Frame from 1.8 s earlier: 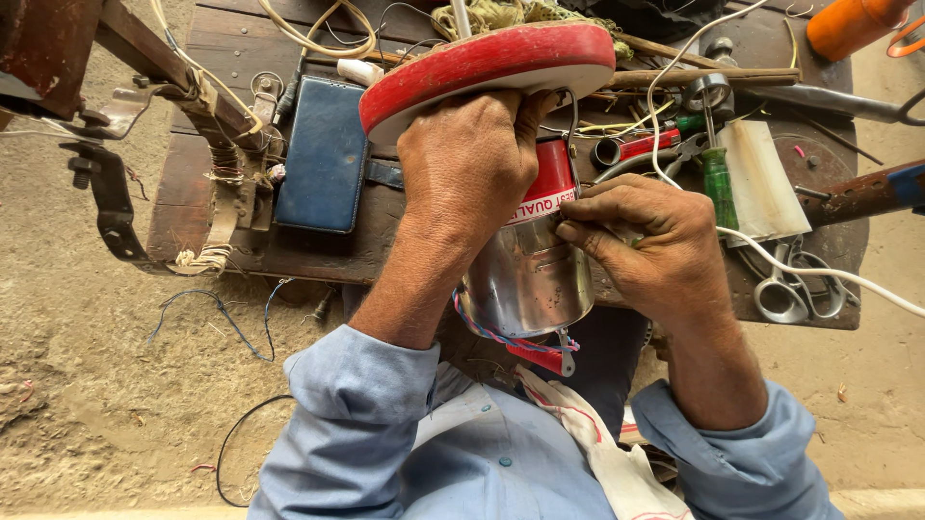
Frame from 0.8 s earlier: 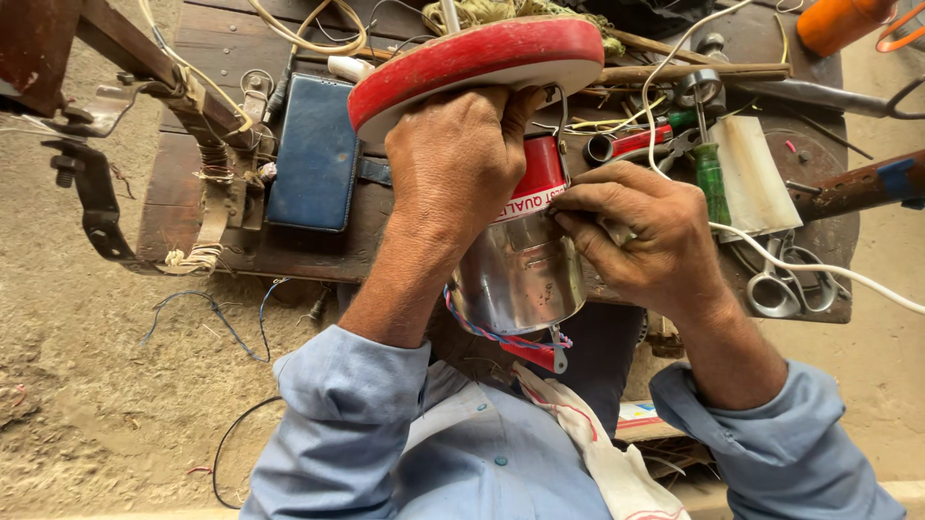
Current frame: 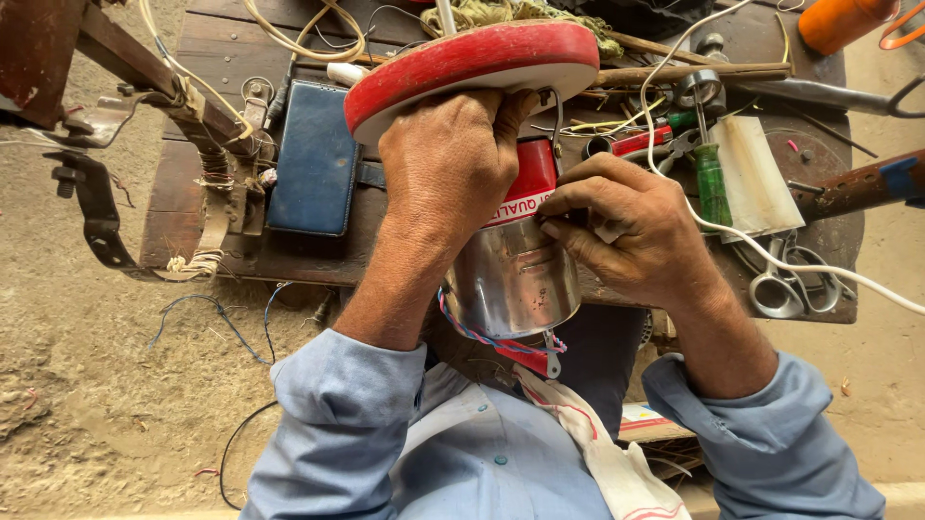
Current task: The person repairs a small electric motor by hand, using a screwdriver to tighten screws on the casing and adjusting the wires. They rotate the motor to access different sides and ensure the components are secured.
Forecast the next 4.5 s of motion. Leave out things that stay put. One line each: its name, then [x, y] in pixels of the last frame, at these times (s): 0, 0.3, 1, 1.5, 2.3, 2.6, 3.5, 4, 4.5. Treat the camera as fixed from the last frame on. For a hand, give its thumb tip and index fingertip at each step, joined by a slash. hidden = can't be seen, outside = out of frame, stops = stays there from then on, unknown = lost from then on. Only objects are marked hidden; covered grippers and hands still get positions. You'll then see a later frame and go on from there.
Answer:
steel and red electric motor with round lid: [512, 195] [513, 196] [479, 189] [464, 189] [464, 191] [450, 191] [428, 173] [410, 169] [412, 174]
left hand: [517, 110]/[501, 114] [531, 101]/[499, 123] [525, 199]/[484, 110] [501, 261]/[441, 107] [508, 278]/[415, 121] [458, 300]/[430, 176] [392, 333]/[365, 319] [360, 306]/[313, 289] [359, 316]/[302, 263]
right hand: [549, 230]/[548, 206] [560, 221]/[563, 204] [530, 257]/[523, 237] [516, 245]/[511, 227] [510, 208]/[513, 190] [498, 155]/[495, 139] [496, 161]/[494, 144] [485, 171]/[485, 154] [489, 179]/[488, 164]

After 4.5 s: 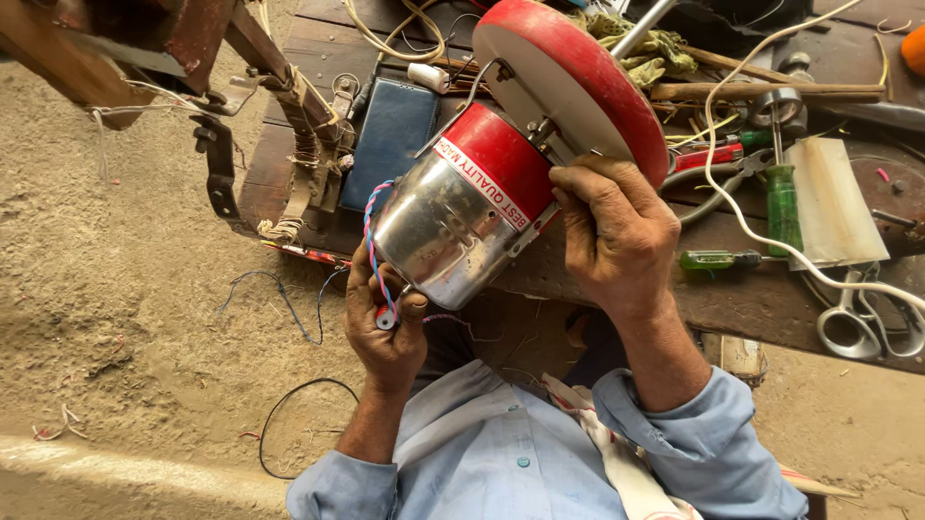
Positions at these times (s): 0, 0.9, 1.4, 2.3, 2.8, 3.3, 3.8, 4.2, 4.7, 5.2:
steel and red electric motor with round lid: [486, 176] [530, 197] [546, 201] [591, 255] [603, 273] [603, 274] [603, 277] [601, 277] [602, 278] [608, 291]
left hand: [421, 303]/[374, 250] [479, 328]/[400, 258] [462, 305]/[413, 246] [521, 386]/[471, 332] [500, 280]/[506, 263] [525, 264]/[525, 252] [536, 245]/[520, 250] [524, 236]/[520, 248] [529, 247]/[526, 260] [533, 263]/[544, 255]
right hand: [558, 186]/[560, 171] [615, 195]/[616, 185] [622, 228]/[628, 218] [671, 288]/[675, 287] [706, 279]/[710, 272] [704, 275]/[708, 267] [705, 277]/[707, 270] [705, 277]/[707, 269] [703, 275]/[709, 266] [715, 288]/[719, 277]

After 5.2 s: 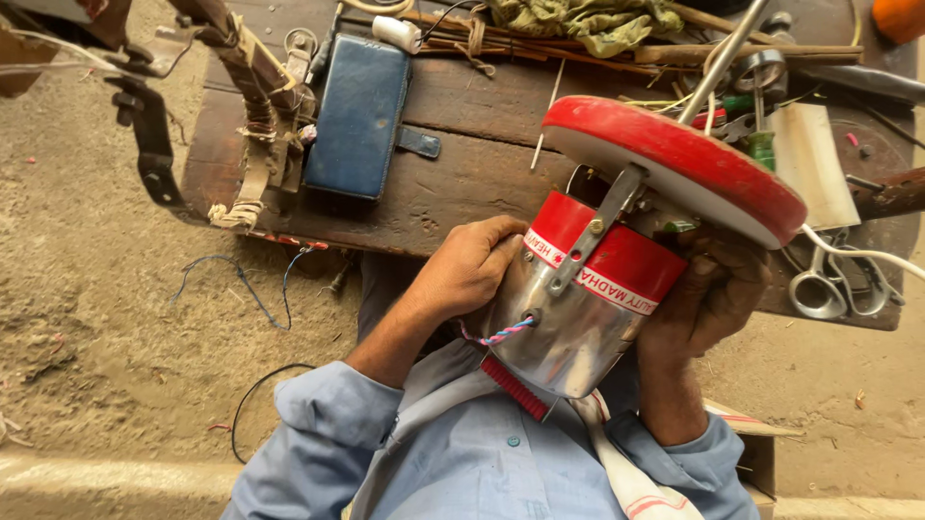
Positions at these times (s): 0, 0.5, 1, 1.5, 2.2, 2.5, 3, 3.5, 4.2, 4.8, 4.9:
steel and red electric motor with round lid: [598, 266] [600, 267] [600, 277] [605, 291] [602, 295] [615, 289] [620, 296] [591, 275] [587, 268] stops
left hand: [518, 239]/[529, 229] [517, 242]/[530, 230] [520, 255]/[527, 246] [518, 283]/[526, 271] [537, 378]/[551, 288] [565, 366]/[514, 253] [632, 252]/[597, 133] [525, 237]/[477, 175] [497, 234]/[454, 180] [516, 231]/[472, 174] [516, 230]/[470, 175]
right hand: [709, 260]/[712, 248] [706, 259]/[714, 249] [703, 261]/[708, 249] [697, 257]/[700, 251] [805, 291]/[814, 284] [786, 184]/[783, 179] [725, 206]/[739, 192] [697, 330]/[712, 328] [675, 292]/[677, 290] [618, 311]/[623, 296] [621, 317]/[624, 303]

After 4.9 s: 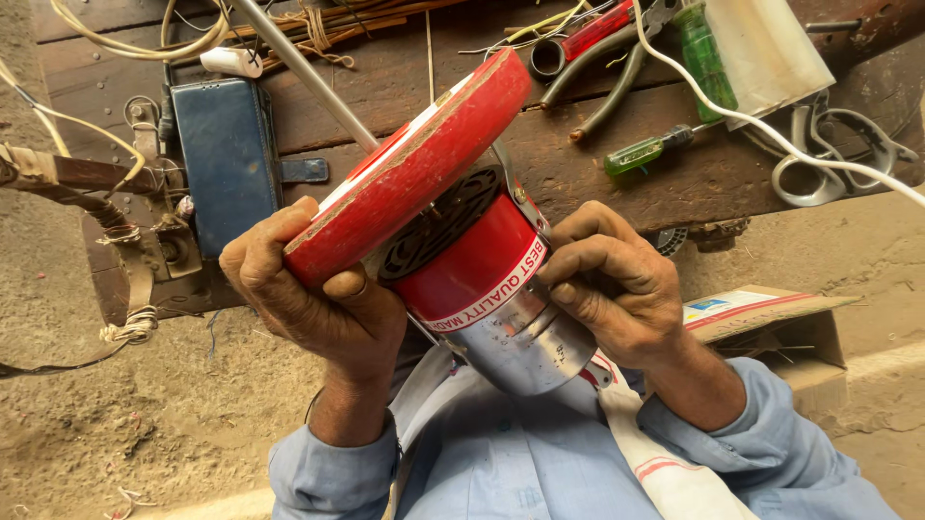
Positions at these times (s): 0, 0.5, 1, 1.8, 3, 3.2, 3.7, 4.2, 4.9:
steel and red electric motor with round lid: [471, 266] [463, 273] [459, 269] [490, 201] [506, 191] [507, 190] [485, 201] [481, 195] [483, 190]
left hand: [345, 276]/[298, 216] [347, 272]/[303, 212] [331, 296]/[290, 231] [443, 140]/[470, 63] [454, 125]/[519, 87] [462, 135]/[521, 93] [449, 108]/[465, 94] [444, 99]/[451, 88] [468, 86]/[483, 70]
right hand: [549, 294]/[547, 278] [541, 308]/[539, 293] [603, 242]/[599, 230] [650, 168]/[649, 150] [617, 305]/[675, 172] [603, 321]/[666, 194] [566, 343]/[605, 241] [588, 324]/[581, 271] [590, 312]/[589, 261]

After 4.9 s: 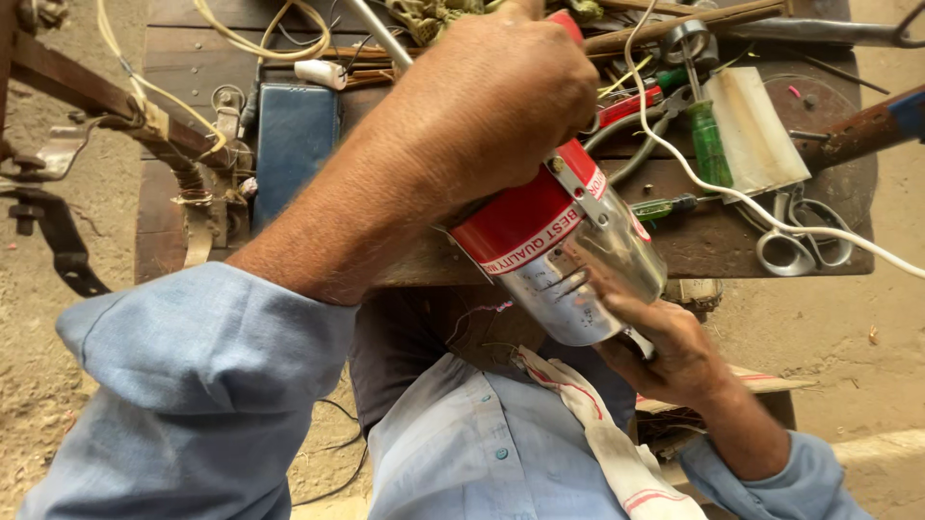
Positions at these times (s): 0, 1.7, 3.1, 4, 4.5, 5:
steel and red electric motor with round lid: [532, 217] [572, 217] [568, 208] [594, 206] [633, 215] [643, 158]
small green-handled screwdriver: [662, 208] [662, 208] [662, 208] [785, 313] [805, 334] [791, 214]
right hand: [602, 345]/[617, 292] [586, 360]/[625, 268] [628, 329]/[633, 265] [749, 335]/[825, 326] [794, 361]/[874, 337] [802, 233]/[879, 192]

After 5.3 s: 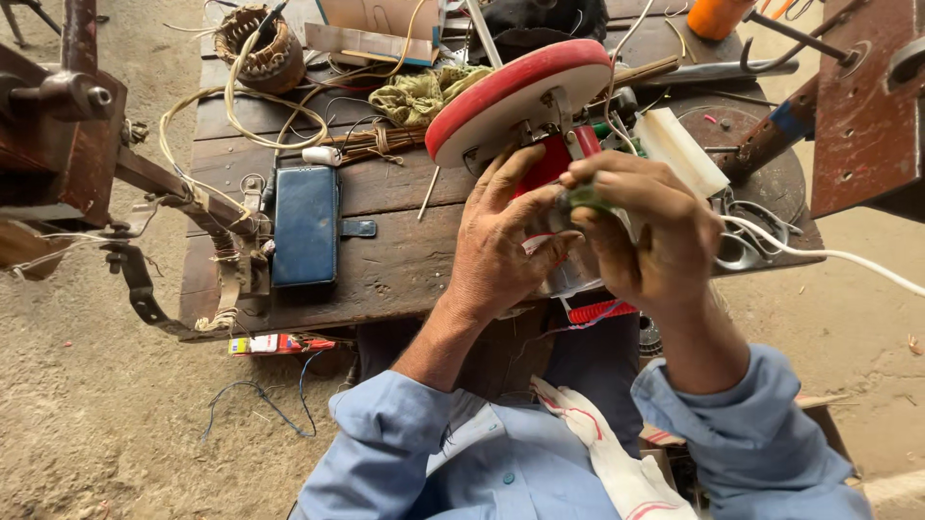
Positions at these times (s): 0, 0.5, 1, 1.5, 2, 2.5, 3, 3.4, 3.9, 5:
steel and red electric motor with round lid: [549, 176] [549, 165] [542, 147] [548, 148] [551, 148] [560, 150] [569, 175] [563, 177] [563, 179] [522, 196]
small green-handled screwdriver: [581, 198] [554, 200] [528, 202] [543, 195] [535, 192] [543, 201] [598, 178] [660, 189] hidden [686, 188]
left hand: [579, 238]/[564, 177] [546, 211]/[551, 181] [555, 210]/[552, 171] [554, 209]/[550, 184] [544, 211]/[548, 174] [542, 213]/[552, 182] [550, 211]/[552, 194] [536, 220]/[534, 205] [444, 252]/[441, 235] [558, 248]/[516, 182]
right hand: [582, 217]/[614, 182] [546, 217]/[547, 187] [550, 195]/[513, 188] [558, 188]/[530, 174] [552, 194]/[523, 179] [562, 179]/[518, 174] [638, 163]/[582, 158] [685, 187]/[638, 172] [686, 221]/[645, 201] [759, 172]/[699, 166]

